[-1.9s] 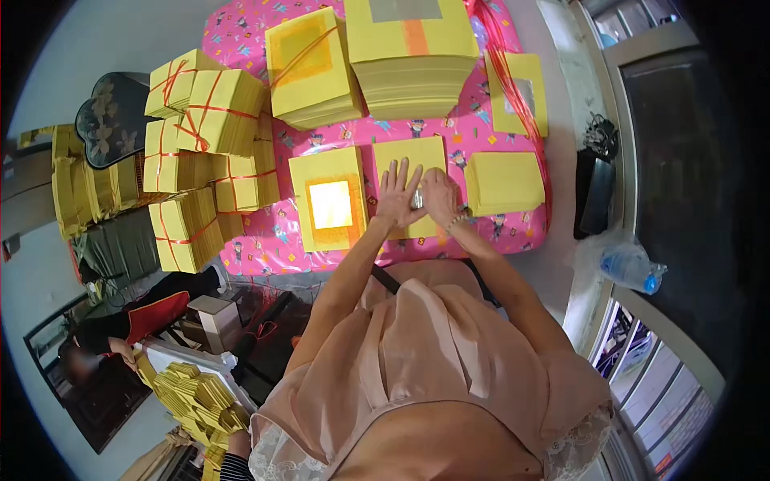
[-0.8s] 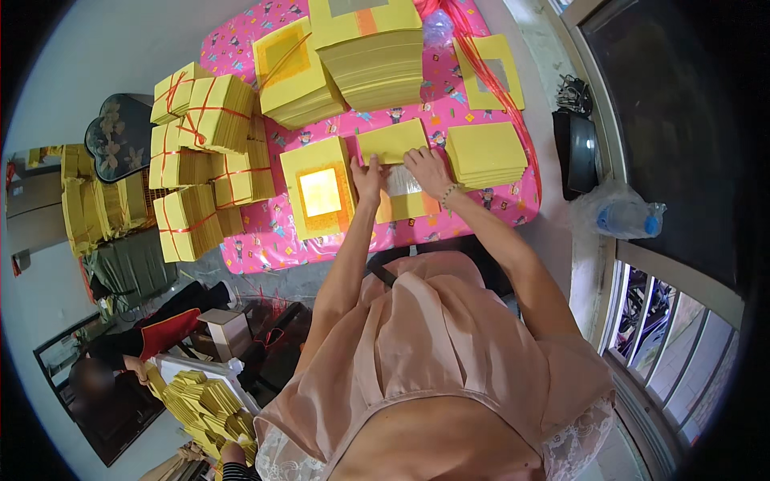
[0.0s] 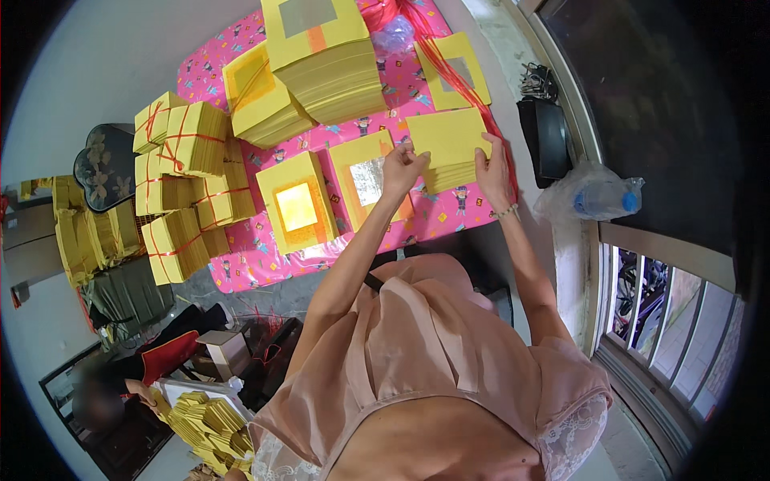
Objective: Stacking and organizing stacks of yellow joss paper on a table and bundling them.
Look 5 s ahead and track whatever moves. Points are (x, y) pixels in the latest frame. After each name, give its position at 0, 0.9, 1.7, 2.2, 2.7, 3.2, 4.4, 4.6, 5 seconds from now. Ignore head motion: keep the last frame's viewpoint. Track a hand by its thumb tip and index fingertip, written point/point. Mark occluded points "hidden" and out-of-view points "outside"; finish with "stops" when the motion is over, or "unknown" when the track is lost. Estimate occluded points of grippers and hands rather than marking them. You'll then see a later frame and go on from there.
yellow joss paper with silver foil: (448, 136) (452, 155) (453, 148) stops
left hand: (426, 156)/(421, 151) (437, 175)/(427, 169) (395, 226)/(391, 207) (389, 226)/(385, 215) (386, 223)/(388, 218) (386, 222)/(388, 215) stops
right hand: (480, 151)/(487, 135) (481, 170)/(487, 154) (450, 168)/(462, 142) (443, 167)/(443, 149) (420, 215)/(415, 208) (420, 214)/(416, 208) (413, 219)/(415, 207) stops

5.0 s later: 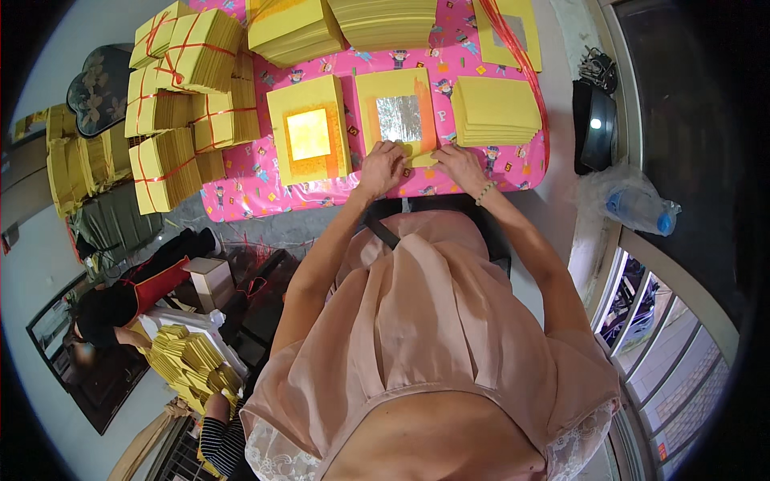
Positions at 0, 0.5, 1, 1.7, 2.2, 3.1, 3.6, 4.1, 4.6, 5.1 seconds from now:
yellow joss paper with silver foil: (396, 118) (397, 116) (396, 108) (393, 94) (388, 93) (394, 91) stops
left hand: (404, 162)/(403, 155) (407, 165)/(405, 153) (406, 161)/(407, 150) (410, 136)/(408, 100) (415, 136)/(405, 100) (415, 142)/(405, 101) (417, 144)/(406, 102) (408, 144)/(385, 102) (396, 130)/(375, 98) (366, 101)/(346, 96)
right hand: (434, 169)/(437, 159) (432, 159)/(438, 154) (422, 154)/(419, 144) (416, 78)/(419, 71) (397, 85)/(394, 74) (415, 112)/(418, 108) (411, 115)/(414, 112) (407, 118)/(412, 113) (403, 123)/(404, 104) (403, 115)/(402, 103)

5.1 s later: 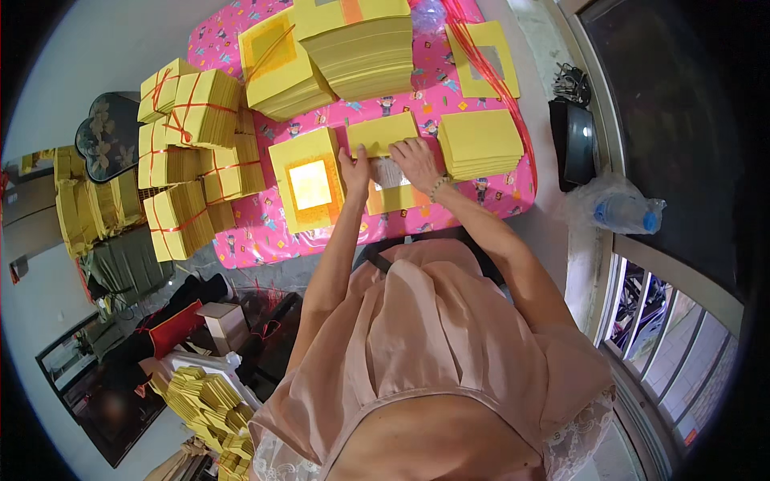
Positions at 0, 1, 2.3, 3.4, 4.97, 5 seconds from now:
yellow joss paper with silver foil: (383, 135) (475, 136) stops
silver-foil joss paper with two orange stripes: (391, 184) (391, 184) (391, 184) (389, 170) outside outside
left hand: (360, 148)/(342, 145) (456, 152)/(447, 143) (393, 183)/(361, 180) (375, 183)/(363, 174) outside outside
right hand: (396, 159)/(393, 148) (508, 151)/(514, 141) (472, 151)/(481, 127) (465, 150)/(470, 129) outside outside

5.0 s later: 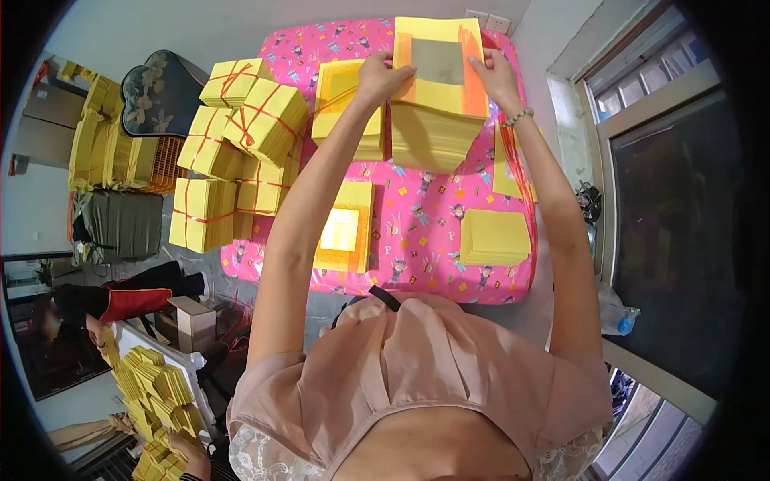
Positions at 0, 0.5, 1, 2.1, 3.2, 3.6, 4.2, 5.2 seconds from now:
silver-foil joss paper with two orange stripes: (438, 64) (440, 68) (440, 68) (440, 68) (444, 47) (437, 56) (450, 103) (418, 245)
tall stack of silver-foil joss paper: (436, 125) (436, 125) (436, 125) (437, 116) (441, 91) (435, 95) (451, 125) (418, 251)
left hand: (416, 69)/(391, 55) (366, 77)/(375, 86) (374, 121)/(384, 132) (370, 110)/(382, 124) (384, 80)/(412, 101) (382, 74)/(411, 92) (384, 140)/(398, 139) (366, 267)/(386, 258)
right hand: (467, 59)/(480, 55) (501, 83)/(496, 87) (483, 135)/(474, 143) (480, 133)/(471, 141) (485, 110)/(470, 112) (483, 76)/(459, 88) (500, 143)/(478, 137) (451, 271)/(441, 270)

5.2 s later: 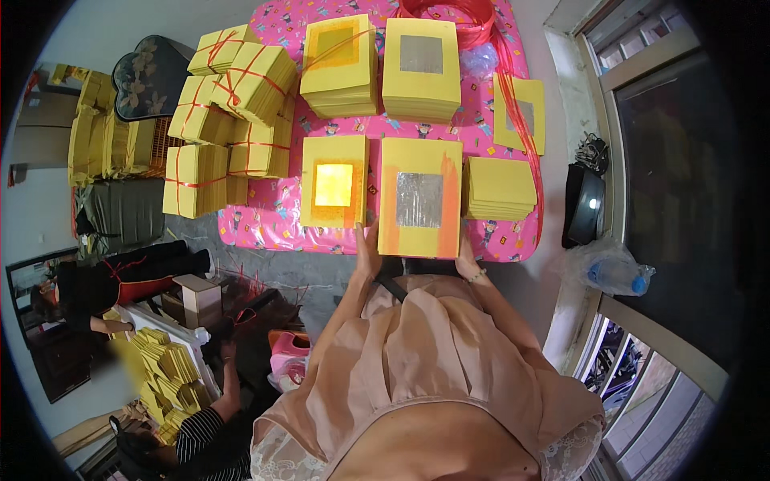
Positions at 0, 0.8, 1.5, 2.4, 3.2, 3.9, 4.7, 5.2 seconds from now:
silver-foil joss paper with two orange stripes: (419, 198) (426, 173) stops
tall stack of silver-foil joss paper: (419, 204) (422, 182) stops
yellow joss paper with gold foil: (333, 184) (333, 184) (333, 184) (341, 181) (342, 181) (338, 178) (341, 159) (341, 160)
left hand: (364, 224)/(386, 215) (369, 199)/(391, 193) (340, 238)/(334, 218) (334, 225)/(334, 218) (334, 220)/(335, 215) (334, 216)/(331, 213) (353, 194)/(346, 166) (355, 193)/(347, 165)
right hand: (454, 227)/(445, 227) (466, 207)/(451, 207) (397, 253)/(397, 253) (369, 221)/(375, 219) (367, 218)/(376, 218) (349, 217)/(353, 209) (355, 142)/(356, 133) (349, 148)/(346, 138)

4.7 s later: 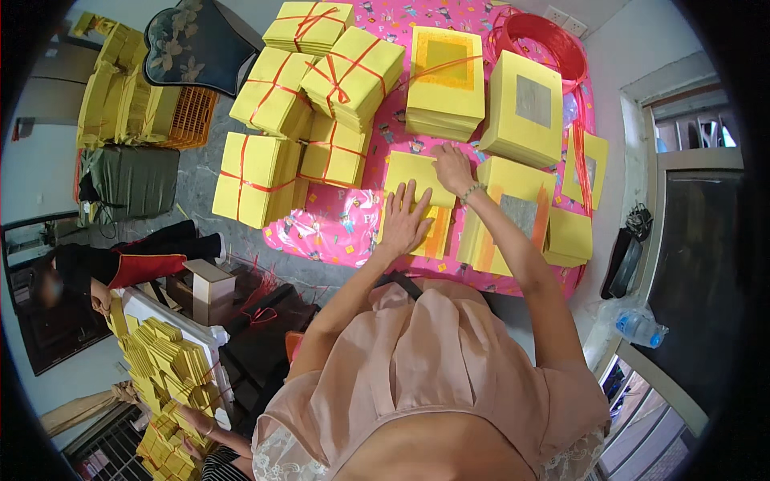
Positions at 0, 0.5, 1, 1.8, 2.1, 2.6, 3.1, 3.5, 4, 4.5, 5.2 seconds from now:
yellow joss paper with gold foil: (420, 179) (420, 180) (420, 179) (421, 182) (422, 179) (423, 180) (421, 174) (391, 197) (338, 234) (343, 229) (343, 229)
right hand: (436, 163)/(436, 154) (427, 168)/(424, 156) (428, 171)/(426, 159) (428, 226)/(433, 200) (428, 210)/(432, 201) (427, 210)/(434, 198) (432, 200)/(430, 193) (424, 217)/(430, 206) (431, 259)/(433, 236) (435, 251)/(438, 243) (435, 245)/(441, 242)

